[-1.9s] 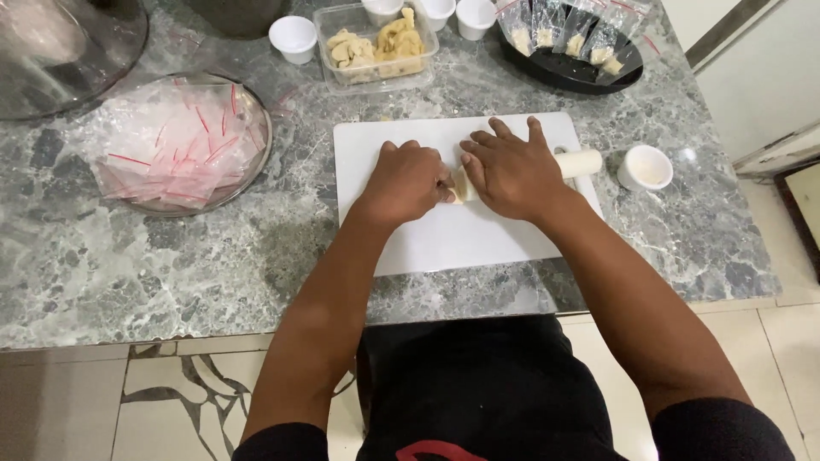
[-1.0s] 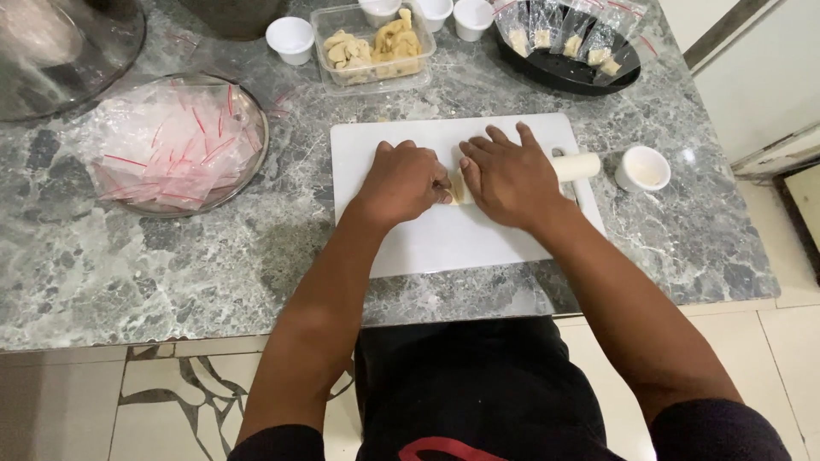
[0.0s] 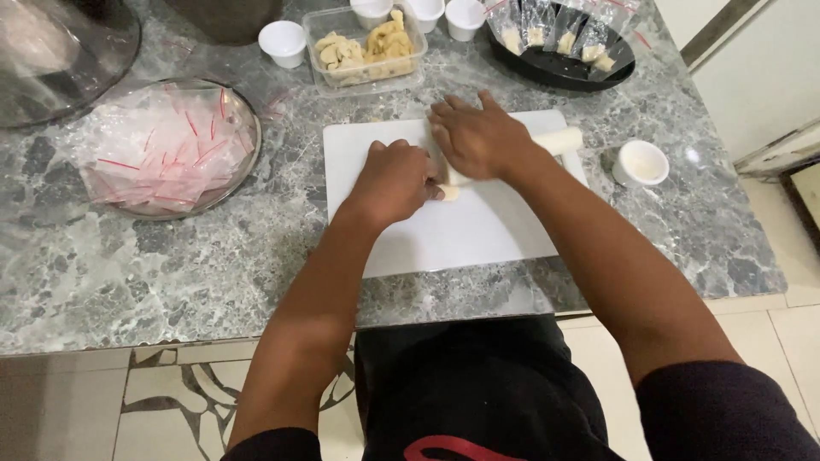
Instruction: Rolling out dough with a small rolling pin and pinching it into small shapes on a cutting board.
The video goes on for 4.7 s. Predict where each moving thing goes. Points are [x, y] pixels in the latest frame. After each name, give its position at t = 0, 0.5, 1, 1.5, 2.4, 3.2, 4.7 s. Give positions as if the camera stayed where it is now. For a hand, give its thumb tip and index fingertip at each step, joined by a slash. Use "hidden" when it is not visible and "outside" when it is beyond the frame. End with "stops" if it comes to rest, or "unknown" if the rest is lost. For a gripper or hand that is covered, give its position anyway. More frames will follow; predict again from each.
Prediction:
small white rolling pin: [515, 154] [517, 166] [529, 186] [526, 183] [522, 167] [469, 87] [485, 79]
small piece of dough: [448, 191] [446, 191] [446, 188] hidden hidden [463, 170] [472, 166]
left hand: [436, 190]/[433, 183] [434, 191]/[429, 190] [429, 187]/[428, 193] [412, 166]/[415, 171] [405, 143]/[411, 130] [457, 168]/[455, 175] [470, 161]/[474, 151]
right hand: [436, 125]/[431, 120] [447, 156]/[443, 131] [456, 191]/[457, 163] [442, 180]/[444, 147] [431, 156]/[432, 127] [466, 103]/[452, 66] [480, 162]/[477, 149]

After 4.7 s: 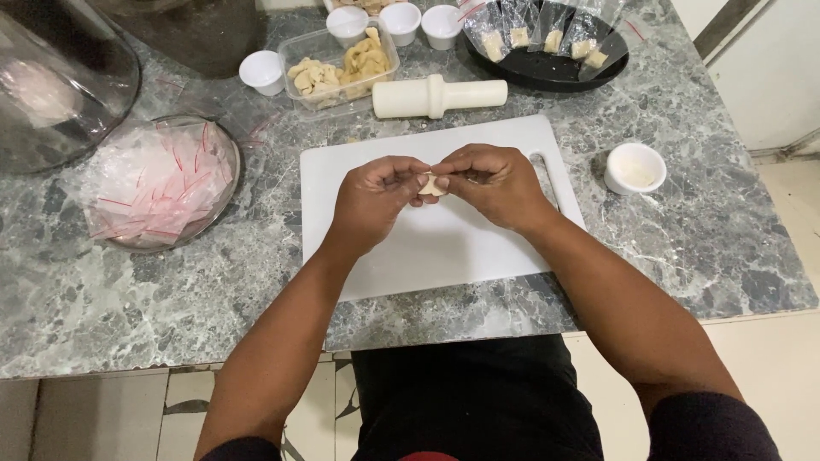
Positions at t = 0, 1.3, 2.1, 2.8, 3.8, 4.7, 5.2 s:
right hand: [440, 181]/[435, 169] [441, 179]/[438, 172] [443, 177]/[442, 172] [441, 179]/[435, 163] [449, 163]/[437, 160] [445, 170]/[438, 163] [443, 174]/[438, 170]

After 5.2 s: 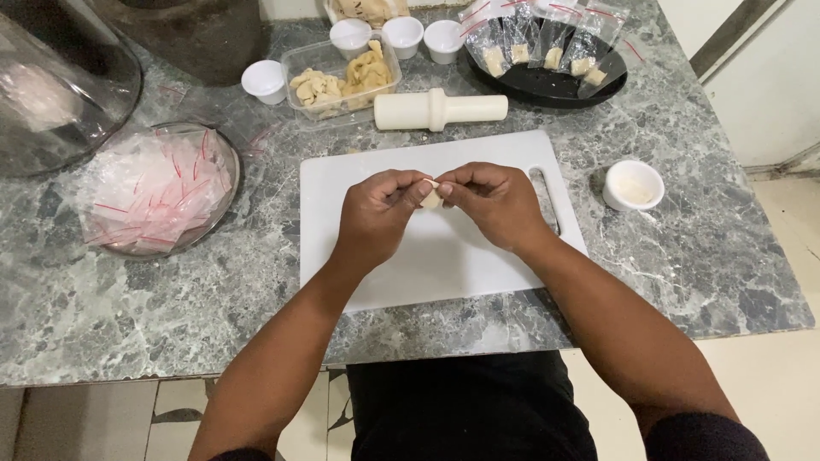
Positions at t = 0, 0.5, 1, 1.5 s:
left hand: [426, 182]/[430, 182] [429, 186]/[432, 180] [430, 198]/[431, 197] [428, 190]/[435, 190]

